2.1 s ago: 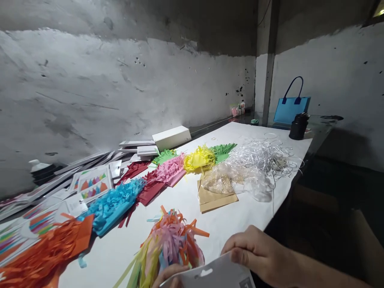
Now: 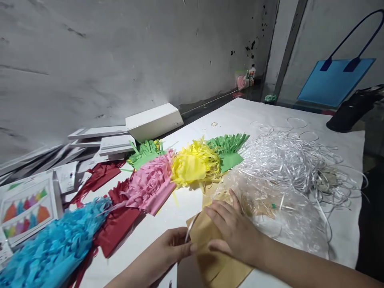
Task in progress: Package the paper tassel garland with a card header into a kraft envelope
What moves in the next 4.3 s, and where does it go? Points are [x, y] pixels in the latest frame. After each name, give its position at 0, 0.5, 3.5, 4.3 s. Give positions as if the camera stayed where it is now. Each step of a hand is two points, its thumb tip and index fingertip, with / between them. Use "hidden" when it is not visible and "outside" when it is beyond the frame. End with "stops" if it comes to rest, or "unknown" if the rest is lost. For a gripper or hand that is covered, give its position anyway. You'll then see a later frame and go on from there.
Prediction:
white header card: [169, 278] [175, 279] outside hidden
kraft envelope: [215, 250] [214, 253] [219, 234] [230, 279]
left hand: [203, 249]/[202, 245] [206, 252]/[206, 249] [192, 221]/[187, 218] unknown
right hand: [204, 249]/[203, 212] [207, 252]/[204, 229] [224, 218]/[224, 222] unknown

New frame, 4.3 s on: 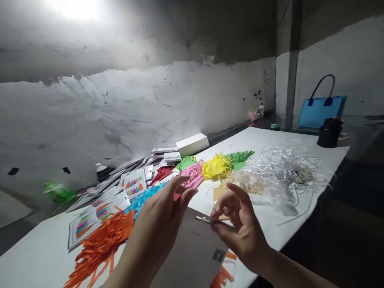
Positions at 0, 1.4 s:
white header card: [192, 252] outside
left hand: [195, 191]/[190, 182] [248, 249]/[240, 234]
right hand: [216, 223]/[229, 185] [264, 268]/[245, 244]

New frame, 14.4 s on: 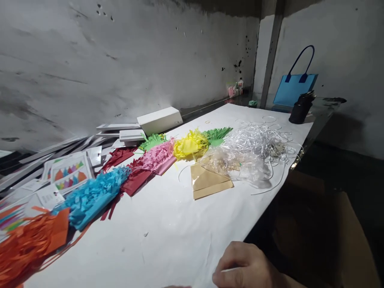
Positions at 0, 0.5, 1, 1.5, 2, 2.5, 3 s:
white header card: hidden [164, 220] [196, 190] [191, 186] [194, 191] stops
kraft envelope: [210, 178] [210, 178] [209, 171] [203, 162] [206, 165] [207, 162] [205, 160]
right hand: outside/[213, 272] [218, 207]/[214, 194] [216, 184]/[210, 170] [210, 182]/[207, 175] [208, 182]/[208, 178] [211, 176]/[209, 180] [214, 172]/[213, 176]

